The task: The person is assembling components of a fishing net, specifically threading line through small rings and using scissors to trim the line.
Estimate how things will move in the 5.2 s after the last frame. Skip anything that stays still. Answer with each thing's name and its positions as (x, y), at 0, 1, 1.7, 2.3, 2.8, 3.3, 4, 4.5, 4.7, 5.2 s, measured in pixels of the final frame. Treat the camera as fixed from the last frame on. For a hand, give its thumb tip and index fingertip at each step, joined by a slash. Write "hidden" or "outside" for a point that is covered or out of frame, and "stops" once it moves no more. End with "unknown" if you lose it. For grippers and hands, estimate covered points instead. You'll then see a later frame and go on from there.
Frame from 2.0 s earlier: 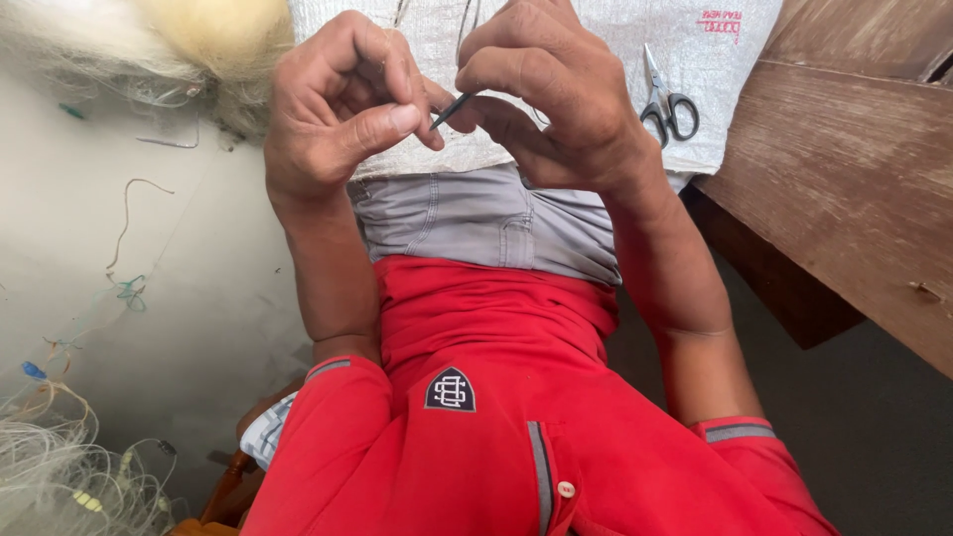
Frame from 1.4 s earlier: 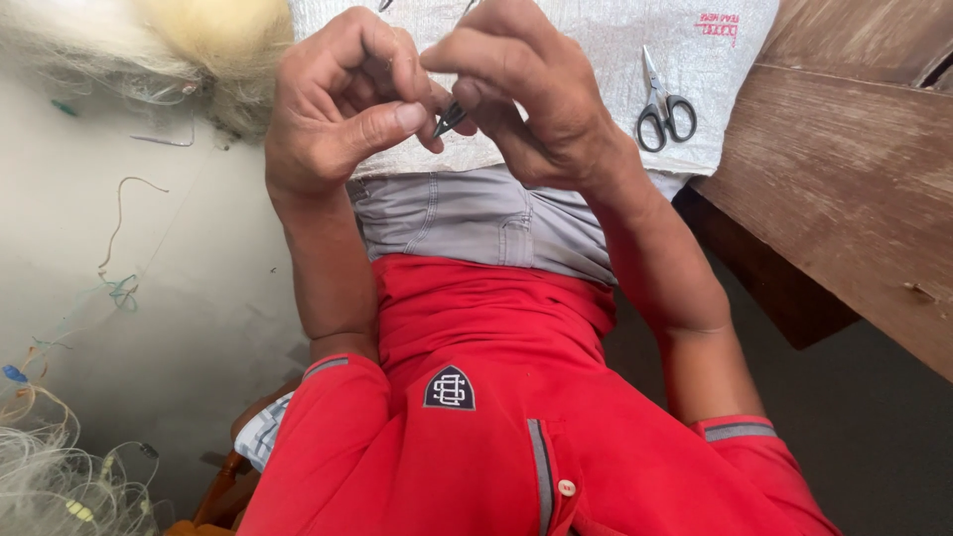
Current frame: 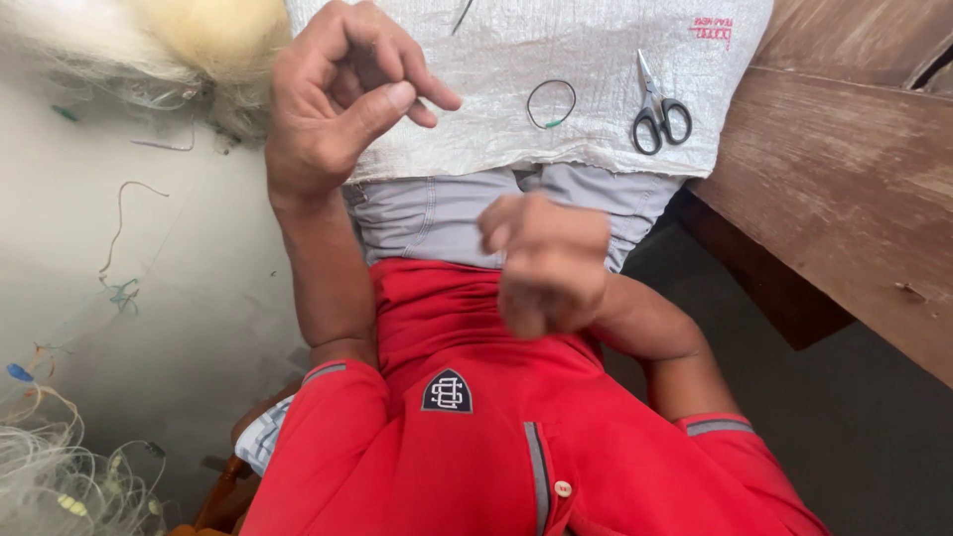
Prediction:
black-handled scissors: (655, 104) (655, 104) (655, 104) (655, 104) (655, 104) (655, 104) (651, 99) (656, 106) (686, 106) (493, 110)
dark netting needle: hidden (513, 210) (544, 232) (559, 247) (592, 267) (558, 95) (543, 90) stops
clear fishing net line with rings: (462, 16) (458, 22) (452, 26) (448, 29) (446, 28) hidden hidden hidden hidden (482, 6)
left hand: (410, 86)/(392, 77) (406, 99)/(376, 80) (431, 96)/(378, 80) (437, 87)/(374, 89) (430, 83)/(378, 106) (414, 82)/(368, 80) (386, 64)/(368, 61) (383, 57)/(384, 51) (386, 58)/(395, 32) (406, 70)/(421, 38)
right hand: (514, 273)/(508, 272) (476, 225)/(470, 232) (507, 250)/(499, 256) (520, 262)/(510, 270) (552, 287)/(541, 292) (549, 107)/(543, 85) (662, 115)/(670, 109) (666, 133)/(681, 111) (669, 136)/(700, 98) (468, 158)/(492, 105)

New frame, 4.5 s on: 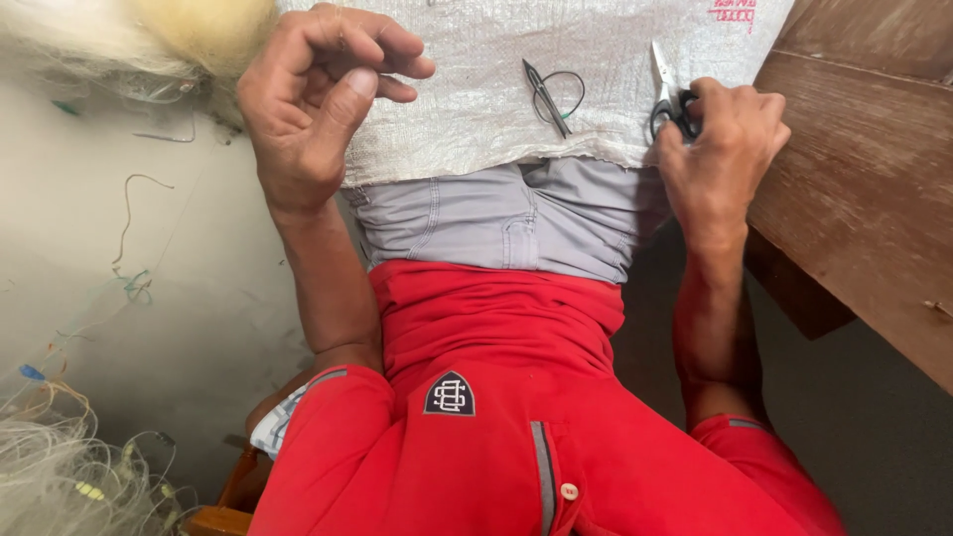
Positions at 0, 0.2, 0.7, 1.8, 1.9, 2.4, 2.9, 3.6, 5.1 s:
black-handled scissors: (669, 97) (700, 110) (482, 129) (466, 106) (465, 101) (459, 98) (465, 108) (472, 135) (506, 140)
clear fishing net line with rings: hidden hidden (476, 7) (472, 14) (458, 14) (458, 16) (462, 22) (444, 19) (456, 24)
left hand: (370, 64)/(372, 57) (373, 66)/(382, 36) (395, 80)/(410, 43) (391, 89)/(406, 52) (390, 91)/(406, 53) (386, 91)/(400, 55) (386, 94)/(400, 64) (378, 93)/(387, 62) (367, 92)/(379, 57)
right hand: (679, 121)/(696, 97) (682, 131)/(717, 90) (466, 161)/(490, 107) (467, 136)/(492, 83) (466, 129)/(490, 79) (464, 129)/(485, 76) (472, 131)/(488, 84) (477, 173)/(502, 115) (501, 155)/(516, 101)

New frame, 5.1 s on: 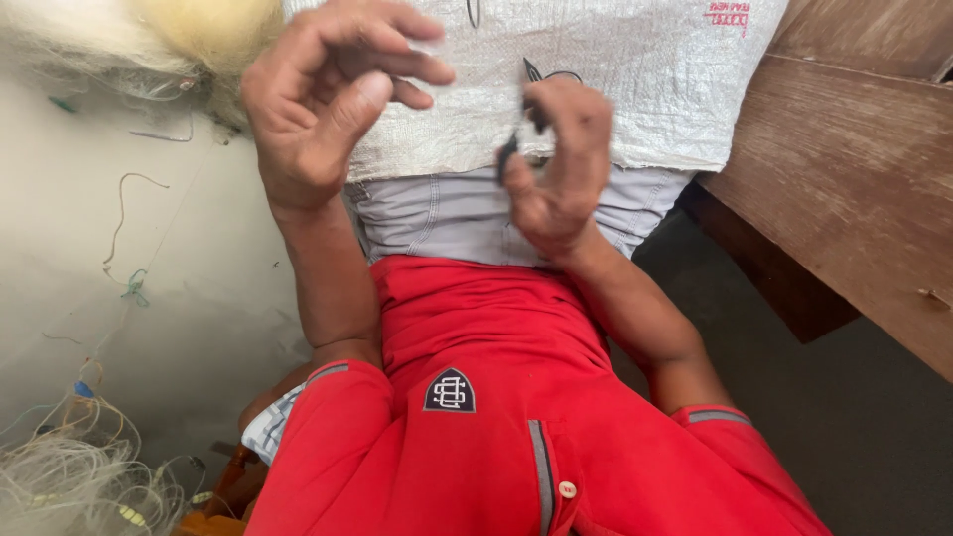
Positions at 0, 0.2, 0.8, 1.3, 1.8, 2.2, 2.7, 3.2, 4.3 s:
black-handled scissors: (517, 131) (626, 47) (627, 63) stops
clear fishing net line with rings: (474, 13) hidden hidden hidden outside outside outside outside outside
left hand: (385, 77)/(397, 45) outside outside outside outside outside outside (337, 74)/(309, 58) (348, 74)/(292, 83)
right hand: (510, 147)/(525, 95) (615, 68)/(640, 32) (680, 453)/(575, 510) (599, 403)/(496, 441) (462, 12)/(407, 6) (495, 76)/(487, 73) (490, 98)/(486, 99) (460, 114)/(454, 111) (456, 129)/(448, 127)

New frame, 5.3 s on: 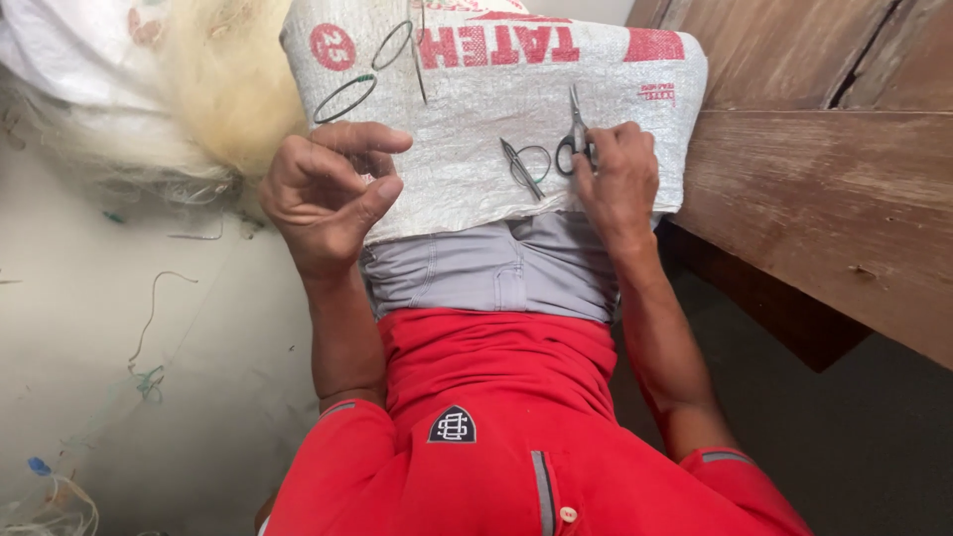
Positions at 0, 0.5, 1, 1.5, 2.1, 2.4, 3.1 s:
black-handled scissors: (576, 134) (589, 137) (470, 167) (435, 156) (436, 158) (438, 157) (590, 121)
clear fishing net line with rings: (393, 52) (386, 37) (386, 49) (396, 54) (401, 52) (396, 53) (350, 48)
left hand: (406, 173)/(356, 188) (406, 165)/(357, 178) (386, 177)/(338, 186) (393, 181)/(347, 185) (397, 185)/(348, 188) (399, 184)/(351, 188) (329, 97)/(305, 109)
right hand: (579, 158)/(590, 142) (584, 169)/(604, 118) (471, 170)/(472, 128) (445, 161)/(441, 116) (444, 168)/(442, 121) (447, 166)/(444, 119) (594, 142)/(598, 108)

